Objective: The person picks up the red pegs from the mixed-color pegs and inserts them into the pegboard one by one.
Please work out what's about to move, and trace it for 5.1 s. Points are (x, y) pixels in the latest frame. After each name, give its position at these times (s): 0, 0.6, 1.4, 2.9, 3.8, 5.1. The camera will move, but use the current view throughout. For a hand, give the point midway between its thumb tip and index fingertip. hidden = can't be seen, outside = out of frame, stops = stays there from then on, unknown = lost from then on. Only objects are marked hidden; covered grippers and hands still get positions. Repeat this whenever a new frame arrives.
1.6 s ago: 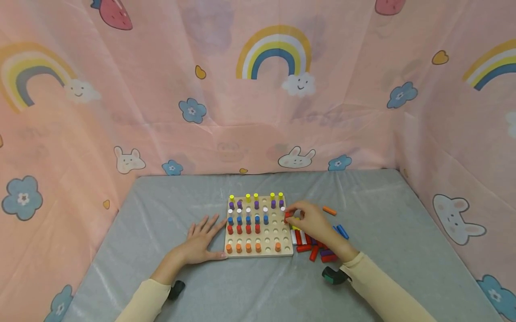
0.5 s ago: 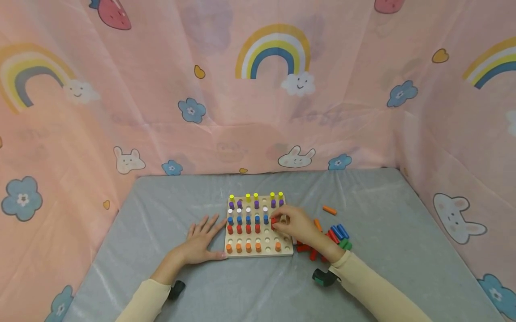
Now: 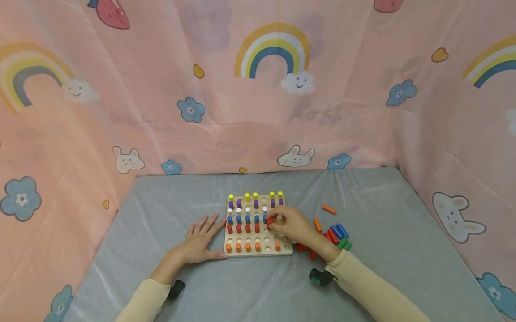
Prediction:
right hand: (274, 222) (272, 224) (271, 227) (292, 226) (317, 227) (321, 231)

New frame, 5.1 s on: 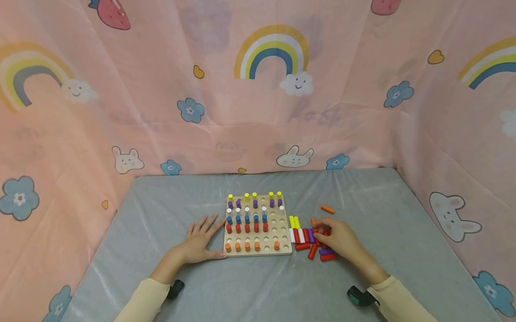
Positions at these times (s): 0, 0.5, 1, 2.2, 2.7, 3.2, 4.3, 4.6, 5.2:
red peg: (318, 236) (317, 232) (318, 231) (317, 224) (315, 221) (314, 219) (310, 219) (307, 218) (299, 216)
right hand: (320, 231) (320, 230) (320, 231) (318, 226) (318, 222) (315, 220) (311, 220) (309, 219) (302, 218)

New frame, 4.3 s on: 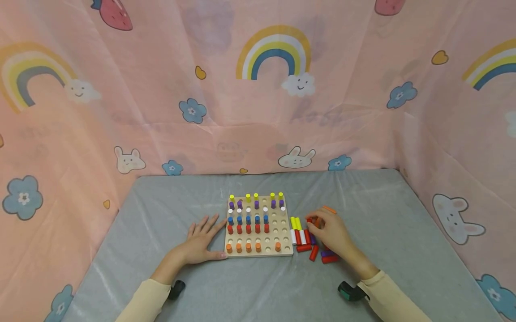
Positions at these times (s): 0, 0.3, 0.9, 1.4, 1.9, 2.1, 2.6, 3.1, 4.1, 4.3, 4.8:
red peg: (311, 220) (309, 219) (301, 217) (294, 217) (287, 218) (285, 218) (282, 219) (279, 220) (277, 223) stops
right hand: (313, 221) (310, 220) (304, 219) (297, 218) (290, 219) (287, 220) (284, 220) (281, 221) (279, 225) stops

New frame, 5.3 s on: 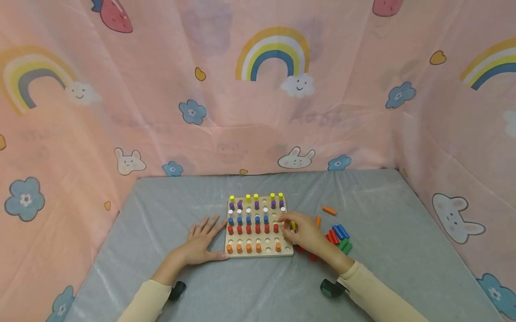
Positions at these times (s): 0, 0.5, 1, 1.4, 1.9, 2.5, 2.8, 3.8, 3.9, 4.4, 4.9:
red peg: (335, 237) hidden hidden hidden hidden hidden (335, 234) (331, 230) (331, 229) (329, 225) (324, 221)
right hand: (286, 225) (298, 228) (307, 230) (312, 231) (322, 229) (331, 230) (335, 228) (333, 231) (333, 231) (330, 227) (325, 222)

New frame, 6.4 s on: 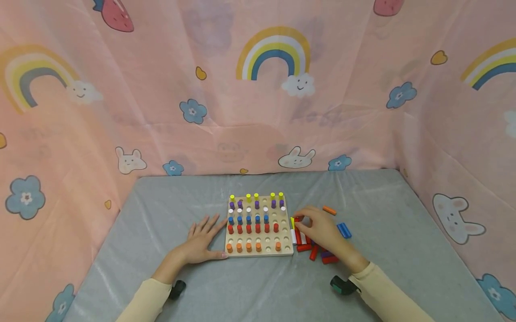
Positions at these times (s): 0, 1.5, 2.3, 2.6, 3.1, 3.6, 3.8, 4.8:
red peg: (299, 218) (288, 220) (285, 221) (286, 223) (286, 225) stops
right hand: (300, 221) (290, 221) (288, 222) (288, 224) (289, 225) (292, 226) (295, 227) (302, 233)

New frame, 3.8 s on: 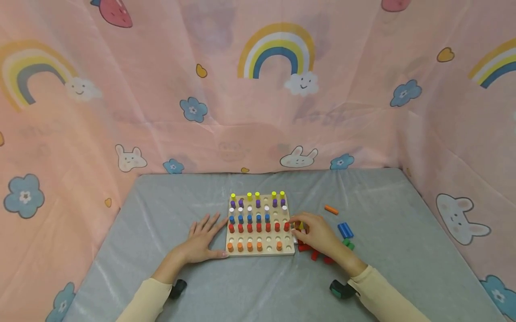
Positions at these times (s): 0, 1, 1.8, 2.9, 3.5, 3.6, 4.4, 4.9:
red peg: hidden (301, 234) (301, 230) (301, 223) (300, 220) (300, 219) (296, 218) (295, 218)

